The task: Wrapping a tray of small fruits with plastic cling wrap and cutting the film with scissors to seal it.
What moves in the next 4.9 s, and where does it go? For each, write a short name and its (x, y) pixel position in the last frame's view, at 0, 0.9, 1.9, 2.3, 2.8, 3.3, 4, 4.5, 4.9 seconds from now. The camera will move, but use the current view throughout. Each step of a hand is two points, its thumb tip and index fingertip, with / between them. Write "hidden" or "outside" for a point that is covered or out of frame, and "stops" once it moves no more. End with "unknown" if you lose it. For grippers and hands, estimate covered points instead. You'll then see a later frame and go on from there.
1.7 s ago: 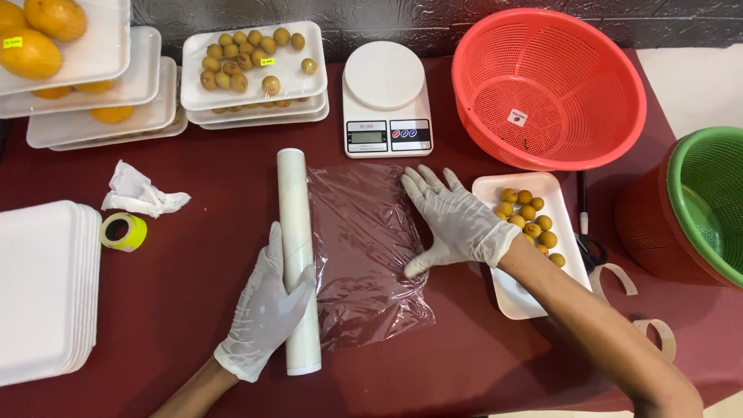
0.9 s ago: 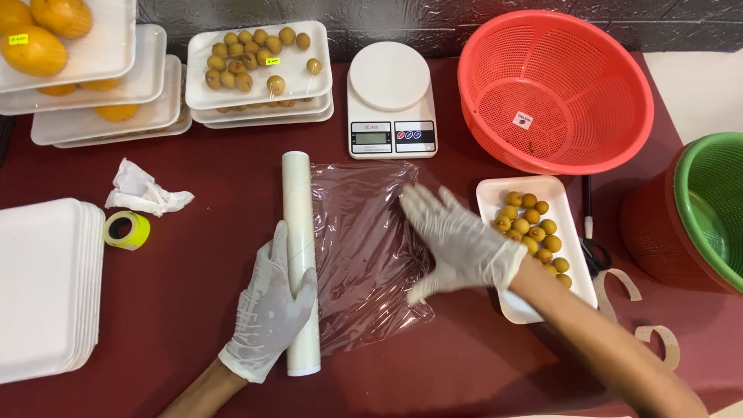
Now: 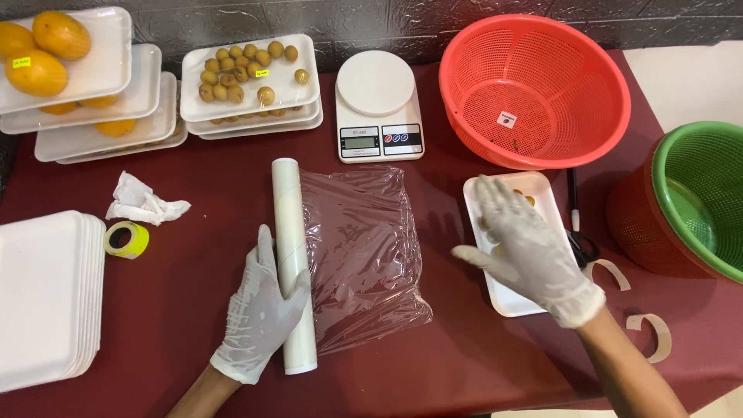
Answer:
left hand: (305, 275)/(260, 229) (303, 274)/(270, 224) (305, 272)/(269, 225) (307, 271)/(268, 227) (306, 273)/(269, 226) (305, 273)/(269, 227) (307, 271)/(265, 226) (364, 267)/(368, 251) (459, 237)/(456, 226)
right hand: (457, 253)/(476, 183) (386, 209)/(390, 166) (410, 323)/(408, 220) (419, 309)/(427, 211) (408, 271)/(413, 196) (403, 246)/(409, 176) (510, 198)/(505, 172) (577, 234)/(576, 221) (570, 228)/(565, 228)

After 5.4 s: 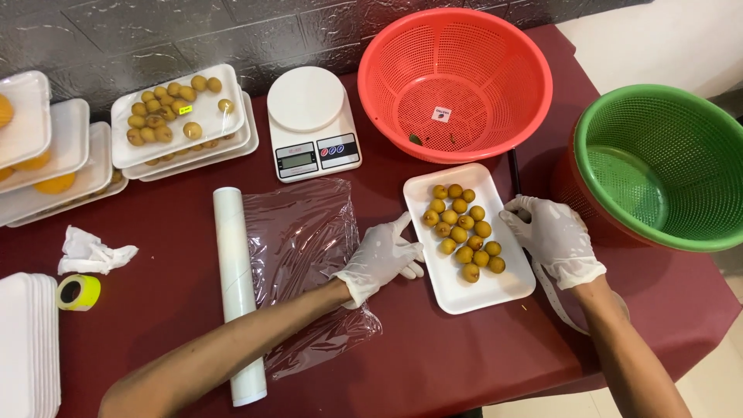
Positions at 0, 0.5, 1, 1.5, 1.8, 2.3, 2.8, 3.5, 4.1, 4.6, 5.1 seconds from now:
white foam tray of small fruits: (468, 238) (447, 248) (341, 262) (308, 264) (311, 264) (317, 263) (320, 263) (316, 264) (315, 263) stops
left hand: (421, 247)/(406, 216) (398, 256)/(391, 216) (289, 274)/(286, 237) (261, 271)/(260, 262) (261, 270)/(258, 262) (272, 270)/(266, 249) (274, 266)/(272, 262) (271, 284)/(267, 265) (265, 287)/(262, 265) (250, 294)/(207, 252) (248, 291)/(218, 260)
right hand: (509, 221)/(506, 209) (491, 231)/(491, 225) (380, 246)/(380, 241) (342, 248)/(343, 246) (347, 250)/(344, 249) (344, 248)/(345, 249) (342, 250)/(347, 249) (352, 245)/(351, 229) (348, 247)/(349, 228) (286, 302)/(261, 248) (276, 297)/(253, 254)

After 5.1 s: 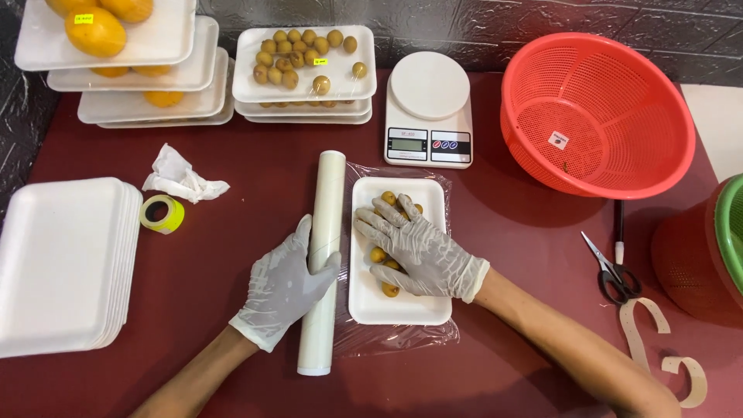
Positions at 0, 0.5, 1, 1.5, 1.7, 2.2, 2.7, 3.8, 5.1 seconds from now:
roll of cling wrap: (324, 261) (315, 259) (294, 259) (269, 258) (256, 265) (245, 264) (247, 265) (247, 262) (297, 253)
left hand: (338, 257)/(307, 218) (324, 246)/(314, 215) (325, 249)/(301, 242) (302, 246)/(281, 237) (272, 239)/(257, 237) (272, 239)/(242, 224) (269, 240)/(247, 227) (264, 241)/(248, 222) (323, 218)/(294, 187)
right hand: (369, 272)/(355, 223) (368, 270)/(354, 224) (368, 270)/(354, 223) (369, 270)/(355, 223) (368, 270)/(354, 223) (367, 274)/(354, 226) (404, 169)/(400, 159) (406, 162)/(385, 151) (408, 173)/(408, 169)

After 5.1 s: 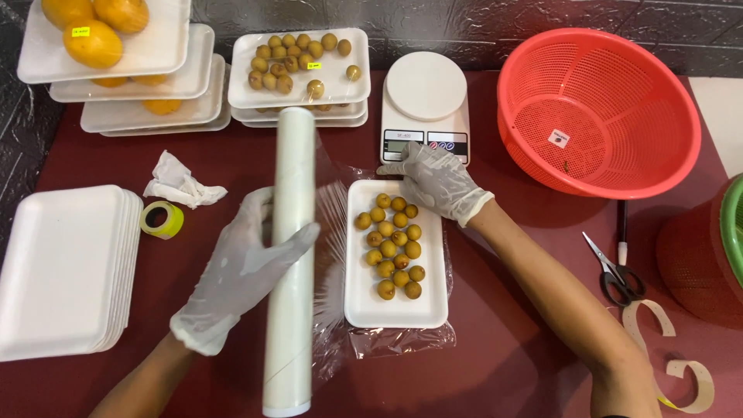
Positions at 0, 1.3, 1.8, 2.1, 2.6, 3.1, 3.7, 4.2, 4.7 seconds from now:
roll of cling wrap: (291, 260) (422, 259) (431, 260) (445, 253) (450, 251) (487, 235) (476, 234) (486, 274) (499, 281)
white foam tray of small fruits: (396, 253) (396, 253) (403, 254) (405, 251) (407, 250) (407, 248) (407, 248) (413, 275) (412, 282)
left hand: (316, 226)/(289, 194) (348, 221)/(343, 199) (351, 229)/(347, 194) (353, 230)/(343, 193) (353, 232)/(342, 192) (352, 232)/(339, 192) (352, 227)/(341, 206) (365, 269)/(362, 228) (360, 277)/(361, 233)
right hand: (408, 176)/(407, 172) (406, 221)/(410, 230) (408, 235)/(417, 224) (421, 226)/(425, 218) (431, 229)/(446, 211) (456, 221)/(474, 195) (450, 213)/(464, 203) (464, 244)/(479, 235) (480, 241)/(491, 234)

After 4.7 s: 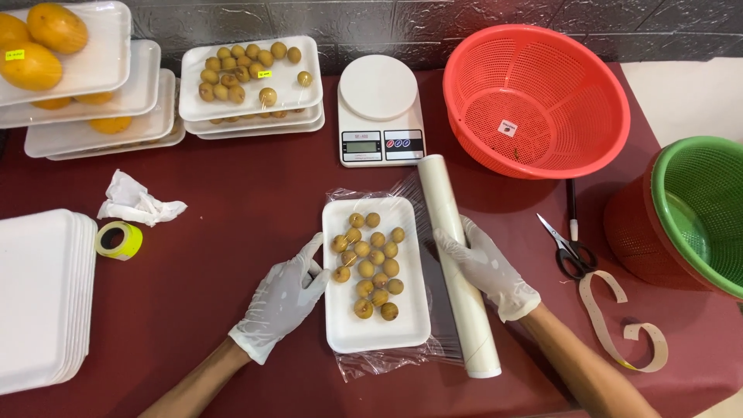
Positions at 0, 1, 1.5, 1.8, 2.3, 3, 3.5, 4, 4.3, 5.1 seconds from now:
roll of cling wrap: (457, 265) (479, 260) (480, 260) (480, 260) (485, 254) (486, 253) (486, 253) (482, 255) stops
black-handled scissors: (565, 246) (565, 246) (565, 246) (565, 246) (565, 246) (565, 246) (565, 246) (565, 246) (560, 246) (590, 266)
left hand: (323, 275)/(322, 233) (325, 277)/(323, 235) (336, 278)/(335, 239) (332, 279)/(323, 240) (332, 279)/(324, 241) (314, 272)/(307, 231) (442, 199)/(458, 197) (474, 218)/(474, 211) (471, 208)/(472, 206) (467, 210)/(474, 203)
right hand: (435, 227)/(447, 221) (454, 228)/(483, 187) (449, 231)/(464, 190) (464, 228)/(462, 192) (463, 225)/(462, 189) (463, 218)/(476, 179) (472, 224)/(489, 181) (499, 222)/(505, 201) (559, 258)/(568, 246) (593, 286)/(592, 249)

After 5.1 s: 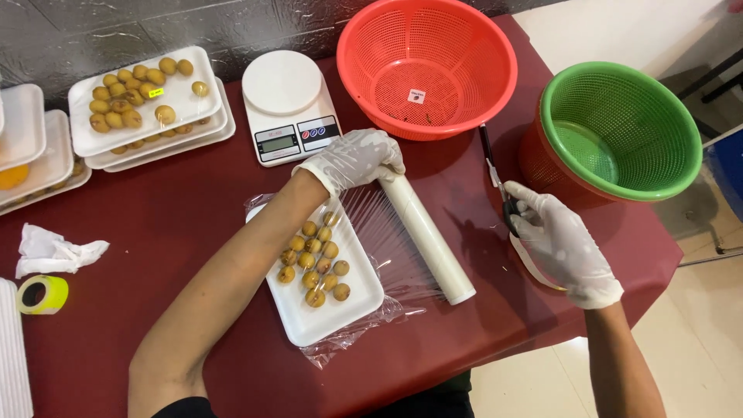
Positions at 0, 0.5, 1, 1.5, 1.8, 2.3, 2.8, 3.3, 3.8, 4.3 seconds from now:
black-handled scissors: (507, 204) (489, 289) (468, 350) (465, 327) (461, 323) (456, 314) (459, 324) (455, 321) (446, 313) (447, 312)
right hand: (513, 221)/(506, 188) (515, 292)/(475, 278) (478, 359)/(458, 343) (472, 331)/(455, 329) (467, 332)/(450, 320) (462, 319)/(446, 316) (469, 336)/(449, 325) (464, 332)/(443, 324) (453, 318)/(434, 309) (454, 317)/(436, 313)

